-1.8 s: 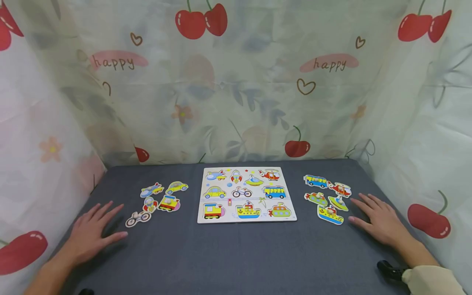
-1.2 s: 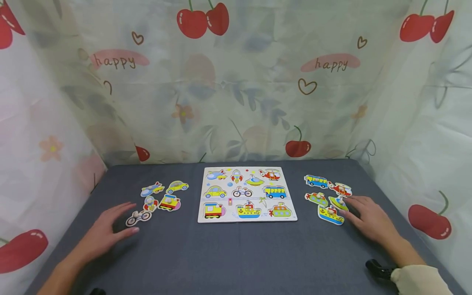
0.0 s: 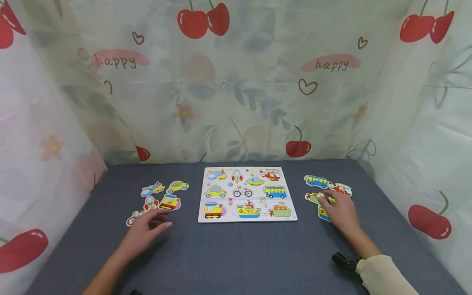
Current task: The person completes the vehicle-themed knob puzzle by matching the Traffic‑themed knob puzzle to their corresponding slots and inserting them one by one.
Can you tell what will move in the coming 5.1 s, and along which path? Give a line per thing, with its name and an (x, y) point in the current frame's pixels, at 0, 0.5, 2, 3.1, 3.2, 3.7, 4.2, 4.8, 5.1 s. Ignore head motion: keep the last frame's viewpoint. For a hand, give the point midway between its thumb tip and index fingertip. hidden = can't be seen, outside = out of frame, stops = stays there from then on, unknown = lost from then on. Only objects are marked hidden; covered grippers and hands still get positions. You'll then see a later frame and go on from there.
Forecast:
green submarine puzzle piece: (316, 197) (316, 197) (314, 198) (292, 201) (290, 202) (282, 209) stops
left hand: (174, 214) (192, 211) (205, 210) stops
right hand: (318, 193) (312, 191) (314, 193) (289, 196) (287, 197) (281, 202) (279, 204) stops

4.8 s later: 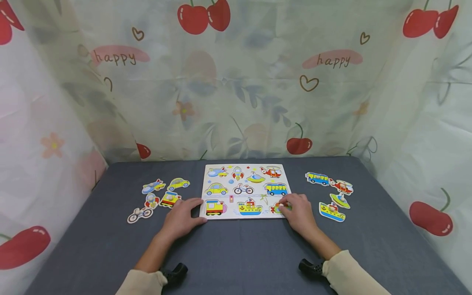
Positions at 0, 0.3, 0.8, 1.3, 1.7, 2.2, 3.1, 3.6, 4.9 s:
right hand: (278, 202) (277, 203) (280, 202) (295, 196) (305, 188) (308, 180) (314, 176) (315, 175) (310, 177)

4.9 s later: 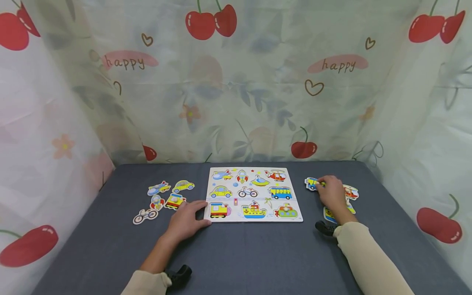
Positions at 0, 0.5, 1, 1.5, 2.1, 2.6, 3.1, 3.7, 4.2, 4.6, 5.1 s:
blue bus puzzle piece: (316, 184) (307, 188) (296, 189) (286, 191) (282, 192) stops
right hand: (315, 181) (305, 184) (294, 186) (284, 187) (279, 188) (278, 188) (277, 189) (277, 189) (280, 190) (287, 193) (296, 201)

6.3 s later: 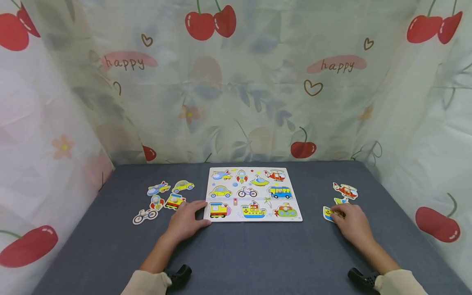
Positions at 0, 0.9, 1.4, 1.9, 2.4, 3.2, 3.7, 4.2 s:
yellow and blue ship puzzle piece: (333, 215) (333, 214) (325, 209) (313, 204) (302, 202) (285, 204) (275, 206) (266, 207)
right hand: (328, 210) (330, 209) (322, 203) (311, 199) (298, 196) (282, 198) (273, 199) (264, 201)

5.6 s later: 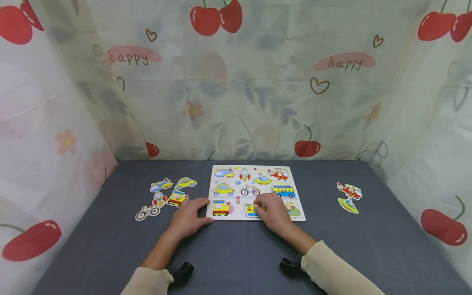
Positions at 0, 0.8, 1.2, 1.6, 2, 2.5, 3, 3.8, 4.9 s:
right hand: (254, 203) (253, 204) (259, 202) (272, 196) (283, 193) (294, 191) (306, 192) (323, 195) (338, 198)

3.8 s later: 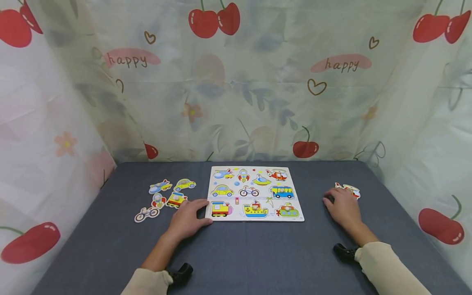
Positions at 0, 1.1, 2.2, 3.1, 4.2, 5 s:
yellow UFO puzzle piece: (346, 204) (346, 204) (345, 204) (323, 193) (320, 193) (305, 185)
right hand: (322, 195) (337, 198) (343, 200) (321, 188) (319, 189) (305, 180)

